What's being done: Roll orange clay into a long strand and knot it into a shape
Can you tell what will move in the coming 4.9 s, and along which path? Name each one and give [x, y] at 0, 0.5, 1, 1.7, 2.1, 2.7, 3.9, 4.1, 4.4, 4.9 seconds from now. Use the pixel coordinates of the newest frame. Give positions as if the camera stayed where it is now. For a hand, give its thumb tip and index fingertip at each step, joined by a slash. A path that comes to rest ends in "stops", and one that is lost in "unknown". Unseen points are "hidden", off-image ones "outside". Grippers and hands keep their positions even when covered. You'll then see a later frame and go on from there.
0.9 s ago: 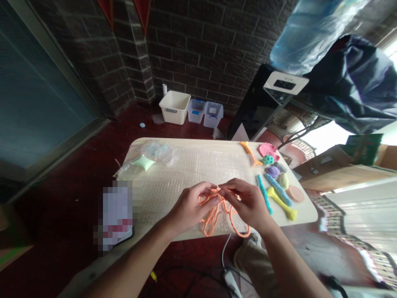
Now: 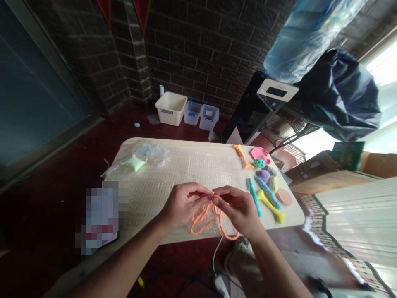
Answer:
long looped orange clay strand: [215, 216] [214, 216] [214, 217] [216, 212] [216, 212] [218, 210] [220, 212] [220, 212] [230, 216] [259, 221]
short orange clay strand: hidden hidden hidden hidden hidden hidden [175, 179] [162, 178] [186, 187] [222, 201]
left hand: [212, 198]/[213, 196] [210, 195]/[211, 197] [211, 196]/[213, 196] [214, 198]/[214, 198] [210, 198]/[210, 186] [197, 190]/[198, 191] [169, 165]/[174, 168] [153, 158]/[159, 160] [195, 118]/[189, 134] [255, 110]/[227, 128]
right hand: [214, 201]/[213, 196] [211, 201]/[210, 194] [213, 200]/[211, 195] [219, 195]/[218, 194] [222, 195]/[220, 192] [224, 190]/[223, 188] [227, 187]/[223, 188] [224, 187]/[219, 189] [224, 184]/[218, 187] [212, 222]/[205, 222]

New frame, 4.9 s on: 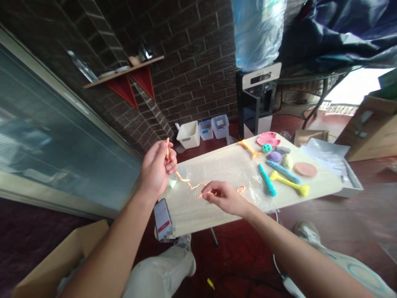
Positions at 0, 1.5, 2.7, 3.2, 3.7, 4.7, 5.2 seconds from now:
long looped orange clay strand: [239, 190] [216, 195] [211, 193] [209, 192] [211, 191] stops
short orange clay strand: [180, 176] [200, 197] [195, 195] stops
left hand: [173, 143]/[174, 150] [205, 190]/[204, 189] [204, 190]/[206, 186] [202, 190]/[205, 188] [203, 191]/[205, 190] stops
right hand: [203, 196]/[203, 199] [203, 188]/[204, 188] [206, 192]/[203, 191] stops

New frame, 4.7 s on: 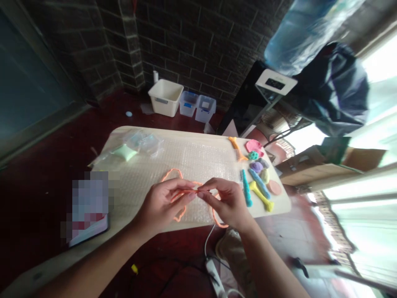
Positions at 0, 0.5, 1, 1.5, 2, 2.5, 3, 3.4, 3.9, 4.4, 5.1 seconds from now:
long looped orange clay strand: [210, 197] [205, 193] [204, 195] [205, 193] [200, 193] [202, 196] [202, 199] [200, 202] [199, 200] stops
short orange clay strand: [177, 194] [172, 189] [177, 193] [175, 189] [176, 187] [176, 185] [170, 177] [171, 175] stops
left hand: [194, 195]/[194, 187] [192, 192]/[193, 186] [192, 194]/[192, 190] [194, 195]/[196, 192] [193, 194]/[194, 193] [195, 192]/[195, 193] [195, 194]/[197, 196] [194, 192]/[195, 187] [193, 191]/[192, 188] [194, 194]/[193, 190] [195, 192]/[190, 182]
right hand: [196, 193]/[194, 192] [195, 195]/[192, 190] [192, 199]/[190, 191] [195, 194]/[194, 191] [194, 195]/[190, 194] [195, 193]/[191, 193] [196, 192]/[193, 181] [198, 190]/[197, 191] [197, 192]/[194, 192] [195, 191]/[192, 191] [195, 194]/[193, 196]

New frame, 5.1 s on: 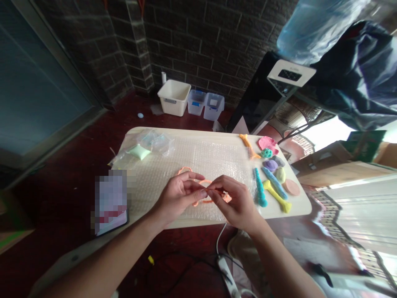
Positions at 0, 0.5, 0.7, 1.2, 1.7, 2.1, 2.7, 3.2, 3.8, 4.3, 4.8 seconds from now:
long looped orange clay strand: [214, 197] [213, 198] [212, 199] [215, 202] [218, 203] [218, 201] [216, 204] stops
left hand: [211, 190]/[205, 180] [210, 191]/[210, 188] [208, 189]/[209, 190] [210, 194]/[211, 190] [208, 193]/[209, 190] [204, 190]/[205, 198] [201, 187]/[203, 189] [203, 188]/[202, 192] [203, 186]/[203, 186] [203, 187]/[203, 189] [202, 189]/[204, 190]
right hand: [211, 193]/[209, 195] [210, 192]/[207, 192] [209, 194]/[205, 189] [211, 193]/[207, 189] [211, 191]/[210, 188] [211, 192]/[212, 173] [204, 194]/[204, 186] [206, 190]/[202, 185] [208, 186]/[204, 184] [211, 184]/[210, 182] [207, 187]/[204, 185]

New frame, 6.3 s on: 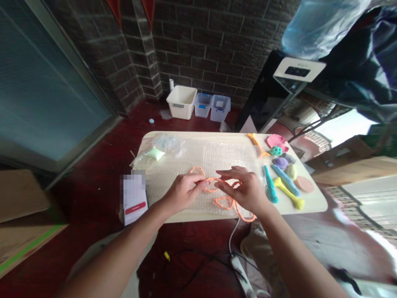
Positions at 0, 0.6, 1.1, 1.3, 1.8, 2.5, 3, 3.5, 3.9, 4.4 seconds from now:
long looped orange clay strand: [230, 199] [234, 205] [249, 205] [255, 207] [255, 211] [225, 190] [232, 184] [231, 179] [229, 175] [230, 172]
short orange clay strand: [197, 171] [201, 192] [198, 179] [197, 184] [187, 183] [183, 182] [195, 183] [205, 176] [203, 173] [206, 165]
left hand: [208, 182]/[208, 190] [213, 177]/[211, 174] [196, 178]/[203, 172] [201, 180]/[205, 180] [182, 169]/[186, 160] [174, 198]/[175, 197] [197, 177]/[200, 174] [212, 172]/[213, 171] [210, 168]/[215, 165] [214, 168]/[216, 165]
right hand: [216, 184]/[214, 175] [220, 181]/[215, 179] [250, 163]/[245, 166] [260, 161]/[253, 162] [258, 161]/[256, 163] [226, 166]/[224, 172] [229, 154]/[227, 160] [224, 168]/[219, 170] [223, 167]/[218, 168] [222, 168]/[218, 165]

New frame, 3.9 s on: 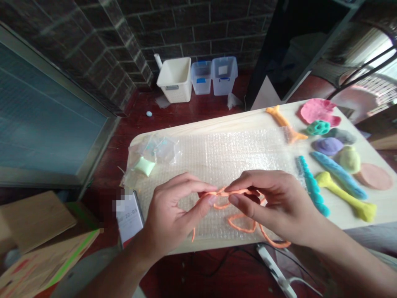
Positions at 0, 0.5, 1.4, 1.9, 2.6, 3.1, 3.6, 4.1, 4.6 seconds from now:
long looped orange clay strand: [245, 215] [246, 211] [253, 240] [248, 244] [244, 246] [247, 243] [246, 241] [249, 239] [247, 235]
short orange clay strand: [198, 211] [203, 196] [210, 223] [212, 215] hidden hidden [220, 223] [219, 224] [210, 225]
left hand: [211, 196]/[217, 193] [217, 198]/[220, 194] [232, 224]/[232, 221] [234, 216]/[235, 209] [234, 219]/[225, 188] [232, 213]/[234, 211] [232, 211]/[233, 205] [231, 209]/[232, 202] [226, 207]/[230, 197]
right hand: [232, 199]/[224, 200] [230, 203]/[222, 199] [241, 231]/[236, 229] [240, 222]/[236, 218] [237, 223]/[233, 216] [241, 224]/[236, 221] [238, 218]/[232, 207] [241, 216]/[234, 210] [244, 209]/[239, 205]

